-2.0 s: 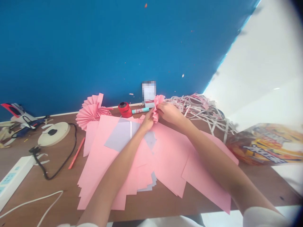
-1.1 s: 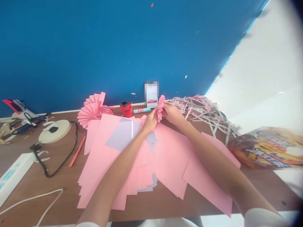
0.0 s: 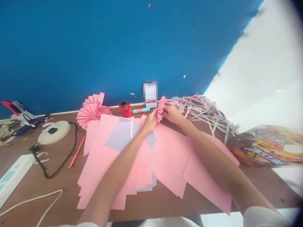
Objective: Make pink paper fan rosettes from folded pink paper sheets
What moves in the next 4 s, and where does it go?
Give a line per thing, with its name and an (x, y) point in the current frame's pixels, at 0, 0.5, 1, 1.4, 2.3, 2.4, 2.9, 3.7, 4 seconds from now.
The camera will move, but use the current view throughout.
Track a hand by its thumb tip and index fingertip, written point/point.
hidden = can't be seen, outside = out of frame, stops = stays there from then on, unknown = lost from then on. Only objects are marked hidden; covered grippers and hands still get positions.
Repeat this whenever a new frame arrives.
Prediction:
right hand: (163, 111)/(161, 114) (161, 111)/(161, 108) (163, 113)/(161, 110) (168, 106)/(164, 103) (160, 110)/(158, 111) (159, 110)/(158, 111) (158, 111)/(157, 113) (158, 112)/(158, 113) (161, 109)/(158, 110)

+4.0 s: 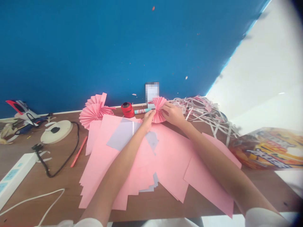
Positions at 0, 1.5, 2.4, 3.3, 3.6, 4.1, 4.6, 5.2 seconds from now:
left hand: (156, 110)/(158, 110) (159, 112)/(159, 111) (161, 113)/(157, 110) (161, 112)/(159, 112) (162, 113)/(160, 113) (161, 113)/(160, 112) (164, 114)/(165, 114) (166, 117)/(166, 116)
right hand: (163, 110)/(160, 110) (165, 111)/(164, 112) (164, 109)/(167, 98) (163, 111)/(164, 99) (164, 111)/(165, 98) (163, 109)/(166, 99) (167, 109)/(167, 98) (165, 111)/(164, 104)

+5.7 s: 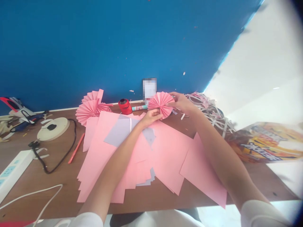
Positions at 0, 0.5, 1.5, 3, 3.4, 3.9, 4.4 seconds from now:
small pink paper fan rosette: (161, 104) (159, 104) (157, 109) (157, 118) (155, 115) stops
left hand: (164, 116)/(164, 114) (161, 110)/(161, 112) (155, 107)/(156, 112) (152, 131)/(150, 129) (147, 116)/(145, 117) (150, 123)/(146, 120) (144, 120)/(146, 115)
right hand: (165, 106)/(165, 97) (164, 107)/(164, 99) (160, 115)/(159, 109) (165, 114)/(163, 113) (151, 133)/(153, 130) (153, 134)/(156, 132) (167, 133)/(169, 133)

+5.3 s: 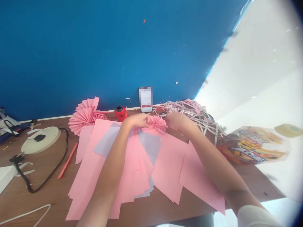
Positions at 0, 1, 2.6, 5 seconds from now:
pink paper sheet: (202, 174) (186, 128) (155, 124) (157, 93)
left hand: (150, 128)/(149, 125) (178, 126)/(173, 126) (141, 126)/(148, 116) (149, 92)/(150, 90)
right hand: (173, 124)/(169, 123) (189, 84)/(179, 93) (157, 113)/(155, 115) (169, 107)/(167, 101)

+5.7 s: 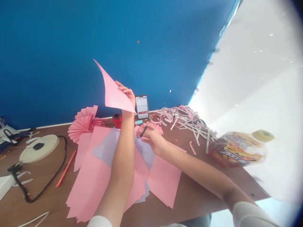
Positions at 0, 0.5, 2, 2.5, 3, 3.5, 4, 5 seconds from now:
pink paper sheet: (114, 93) (144, 118) (125, 109) (131, 109) (137, 108) (139, 108) (139, 109) (137, 110)
small scissors: (144, 131) (162, 112) (156, 122) (153, 129) (155, 128) stops
left hand: (129, 88)/(132, 84) (144, 115)/(141, 113) (130, 119)/(131, 117) unknown
right hand: (141, 130)/(145, 126) (158, 109)/(156, 113) (157, 127)/(155, 124) (154, 133)/(154, 131) (156, 134)/(155, 133) (157, 135)/(155, 135) stops

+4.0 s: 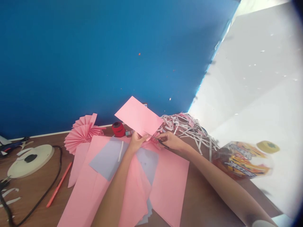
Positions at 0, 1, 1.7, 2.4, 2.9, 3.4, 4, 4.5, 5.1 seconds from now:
pink paper sheet: (139, 117) (137, 118) (142, 124) (146, 127) (146, 129) (146, 128) (145, 127) (147, 128) (150, 129)
left hand: (149, 136)/(145, 128) (146, 132)/(142, 128) (143, 131)/(141, 125) (151, 137)/(148, 134) (151, 139)/(147, 132) (140, 130)/(140, 128) (139, 129)/(140, 134) unknown

